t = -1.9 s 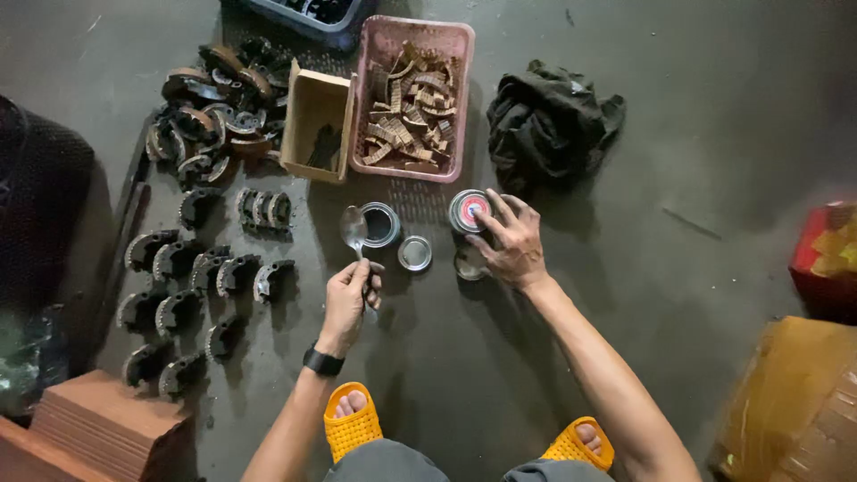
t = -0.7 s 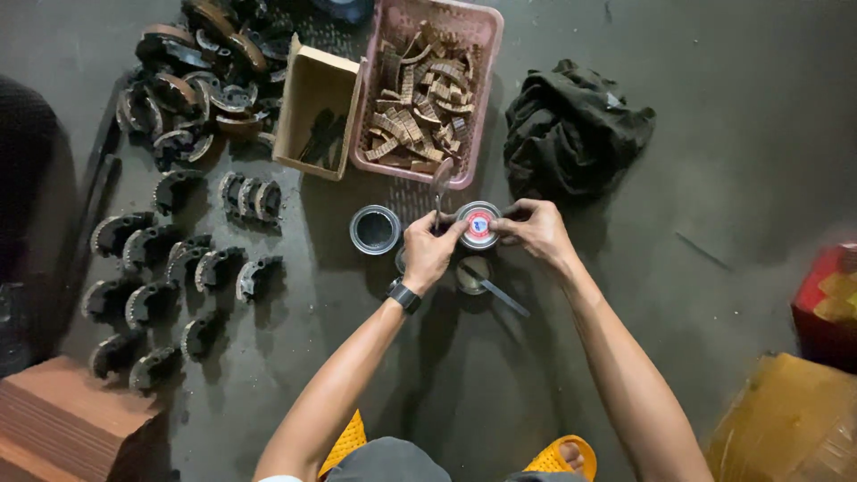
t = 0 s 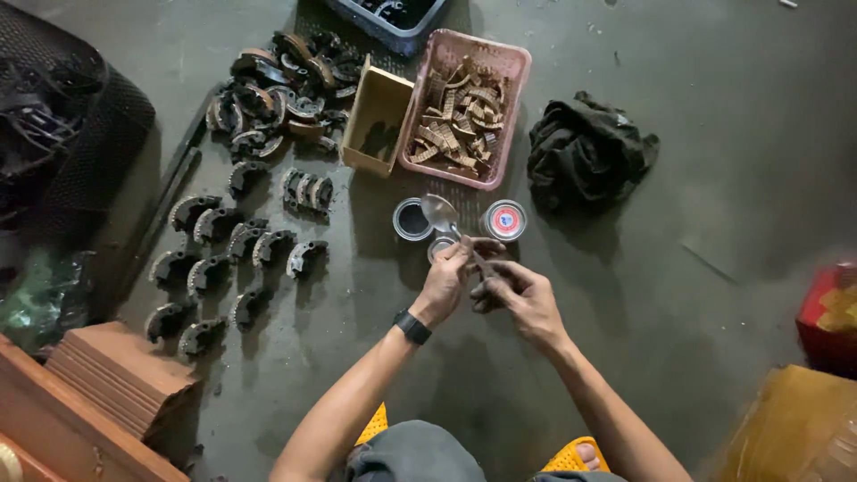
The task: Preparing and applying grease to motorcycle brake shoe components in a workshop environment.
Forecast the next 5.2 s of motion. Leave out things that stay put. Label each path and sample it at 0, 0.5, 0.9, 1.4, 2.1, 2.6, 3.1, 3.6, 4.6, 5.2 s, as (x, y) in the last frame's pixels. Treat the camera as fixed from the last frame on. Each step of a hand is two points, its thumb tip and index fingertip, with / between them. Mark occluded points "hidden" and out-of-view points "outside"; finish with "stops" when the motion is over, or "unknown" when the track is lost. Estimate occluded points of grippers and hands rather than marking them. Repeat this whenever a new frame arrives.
metal spoon: (463, 242) (506, 255) (585, 269) (652, 273) (489, 327) (509, 328) (514, 303) (519, 282) (539, 277) (504, 277)
open blue can of dark grease: (412, 220) (412, 220) (412, 220) (330, 231) (447, 284) (461, 304) (472, 306) (460, 292) (449, 274) (465, 290)
left hand: (461, 236)/(492, 244) (488, 276)/(509, 268) (417, 238)/(377, 190) (346, 255)/(316, 208) (465, 303)/(442, 249) (473, 315)/(461, 265) (477, 316)/(472, 268) (473, 316)/(458, 260) (449, 290)/(447, 242) (452, 309)/(469, 265)
right hand: (487, 286)/(478, 271) (553, 266)/(533, 257) (638, 271)/(607, 267) (693, 291)/(671, 281) (506, 360)/(496, 334) (513, 348)/(499, 322) (515, 308)/(508, 305) (548, 269)/(527, 273) (562, 272)/(546, 268) (503, 282)/(499, 280)

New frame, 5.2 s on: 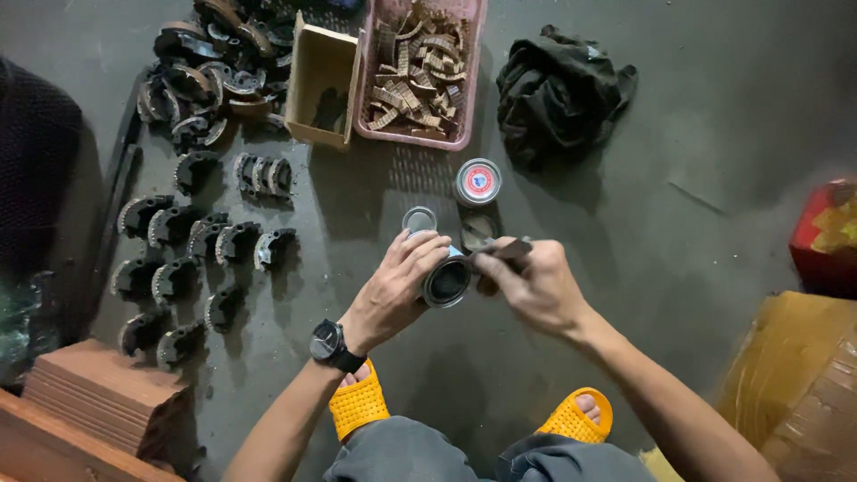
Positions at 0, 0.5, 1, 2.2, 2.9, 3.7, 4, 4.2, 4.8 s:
metal spoon: (485, 258) (513, 246) (519, 238) (484, 212) (475, 212) (475, 217) stops
open blue can of dark grease: (445, 277) (430, 255) (413, 233) (360, 181) stops
thin flat metal spatula: (497, 257) (497, 257) (497, 257) (516, 250) (485, 249) (499, 249) (512, 258) (516, 260) (500, 252)
left hand: (436, 296)/(446, 250) (442, 281)/(426, 226) (430, 259)/(401, 206) (497, 216)/(491, 207) (484, 215)/(476, 212) (485, 222)/(480, 216) (487, 221)/(480, 216) (486, 223)/(482, 218) (480, 227)/(477, 222)
right hand: (484, 264)/(480, 262) (542, 232)/(525, 235) (558, 226)/(538, 228) (510, 272)/(524, 249) (488, 268)/(480, 246) (500, 272)/(498, 252) (512, 281)/(512, 262) (518, 287)/(515, 266) (496, 274)/(496, 253)

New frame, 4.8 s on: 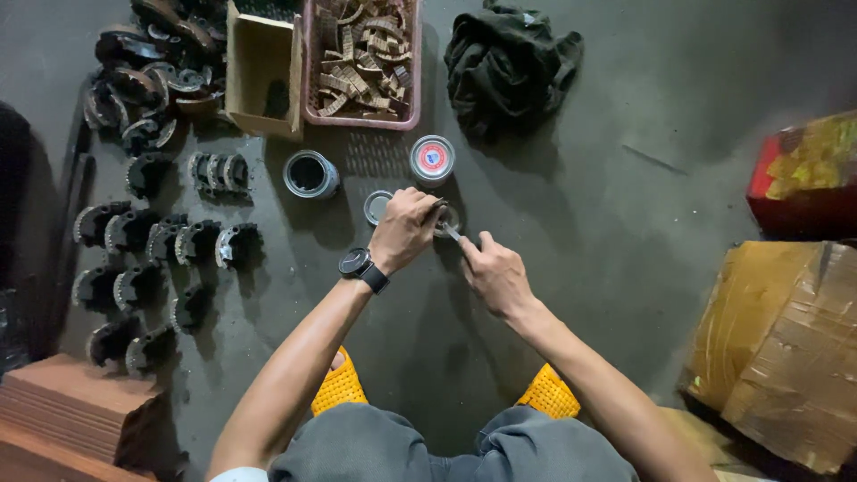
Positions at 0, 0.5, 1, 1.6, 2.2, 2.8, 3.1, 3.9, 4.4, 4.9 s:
left hand: (442, 213)/(439, 209) (438, 215)/(438, 211) (439, 221)/(444, 210) (436, 220)/(438, 211) (432, 226)/(437, 213) (430, 222)/(430, 213) (423, 222)/(426, 212) (436, 210)/(430, 208) stops

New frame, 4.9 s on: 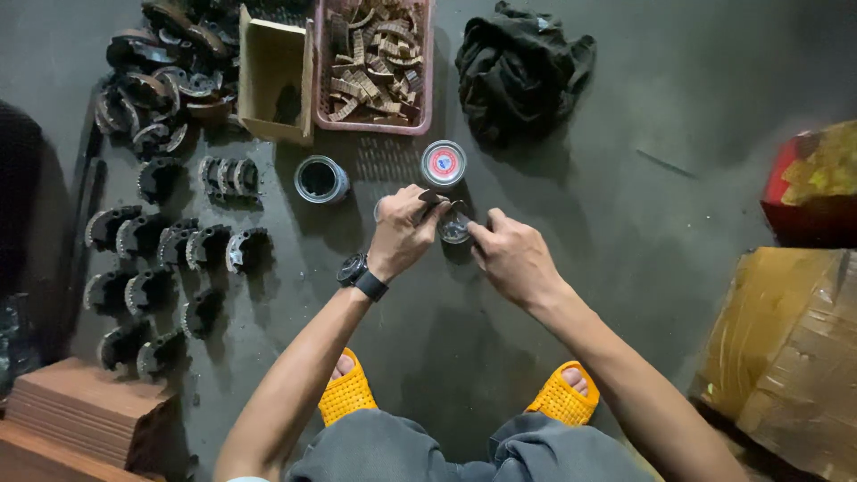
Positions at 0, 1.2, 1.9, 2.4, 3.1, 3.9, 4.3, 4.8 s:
metal spoon: (434, 204) (435, 203) (436, 203) (442, 202) (441, 202) (427, 205) (416, 207) (413, 204)
left hand: (444, 208)/(443, 203) (447, 207)/(444, 205) (446, 209)/(441, 210) (452, 205)/(441, 213) (451, 204)/(444, 210) (439, 204)/(434, 205) (425, 205)/(421, 206) (423, 204)/(419, 203)
right hand: (475, 251)/(473, 231) (475, 251)/(476, 235) (471, 253)/(473, 243) (482, 262)/(486, 256) (480, 259)/(484, 252) (480, 256)/(478, 238) (478, 254)/(475, 234) (486, 250)/(482, 238)

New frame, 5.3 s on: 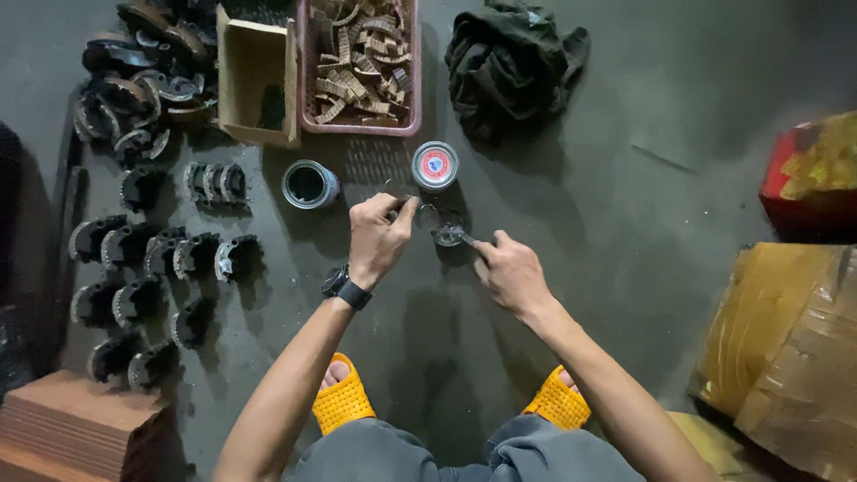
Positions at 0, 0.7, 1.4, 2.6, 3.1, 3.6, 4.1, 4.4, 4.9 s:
metal spoon: (407, 205) (421, 195) (405, 199) (421, 184) (424, 177) (426, 176) (425, 181) stops
thin flat metal spatula: (467, 238) (463, 237) (463, 228) (458, 224) (460, 224) (455, 215) (466, 227) (465, 233) (460, 213)
left hand: (415, 202)/(409, 203) (432, 197)/(425, 203) (415, 199)/(408, 205) (430, 184)/(419, 191) (433, 174)/(421, 187) (436, 177)/(426, 191) (435, 180)/(425, 193) (434, 185)/(427, 188) (441, 188)/(435, 186)
right hand: (477, 260)/(476, 244) (473, 262)/(471, 242) (476, 256)/(475, 235) (472, 256)/(467, 233) (473, 251)/(476, 241) (464, 246)/(465, 223) (476, 254)/(479, 239) (473, 258)/(475, 245) (471, 246)/(470, 220)

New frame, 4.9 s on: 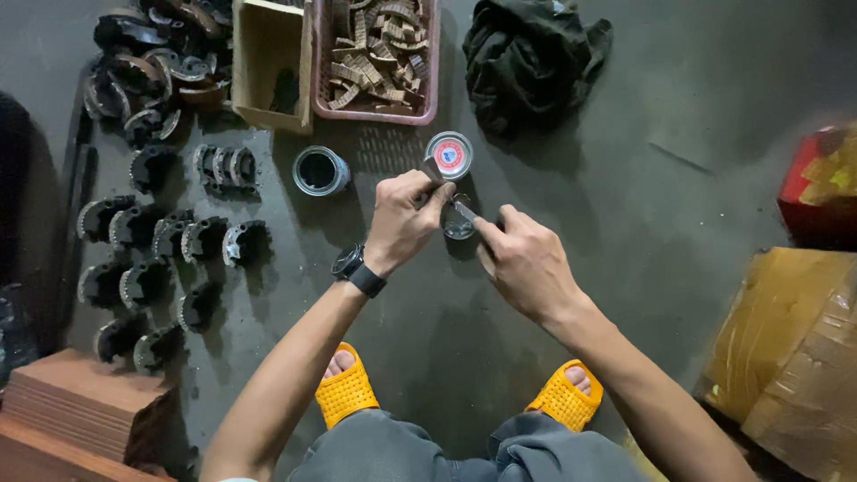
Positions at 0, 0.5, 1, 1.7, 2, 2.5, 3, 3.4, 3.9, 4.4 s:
thin flat metal spatula: (469, 214) (481, 228) (474, 218) (476, 232) (474, 228) (463, 219) (465, 214) (464, 218) (473, 232) (488, 228)
left hand: (450, 189)/(445, 186) (447, 187)/(445, 180) (446, 183)/(446, 176) (447, 192)/(446, 182) (442, 192)/(440, 185) (442, 194)/(442, 186) (441, 196)/(439, 189) (442, 198)/(439, 194) (443, 190)/(438, 186) (429, 195)/(428, 191)
right hand: (480, 249)/(479, 222) (490, 256)/(488, 235) (483, 250)/(485, 231) (488, 255)/(486, 235) (486, 253)/(481, 231) (479, 248)/(476, 228) (479, 244)/(478, 225) (475, 249)/(478, 231) (483, 256)/(489, 248) (502, 253)/(503, 234)

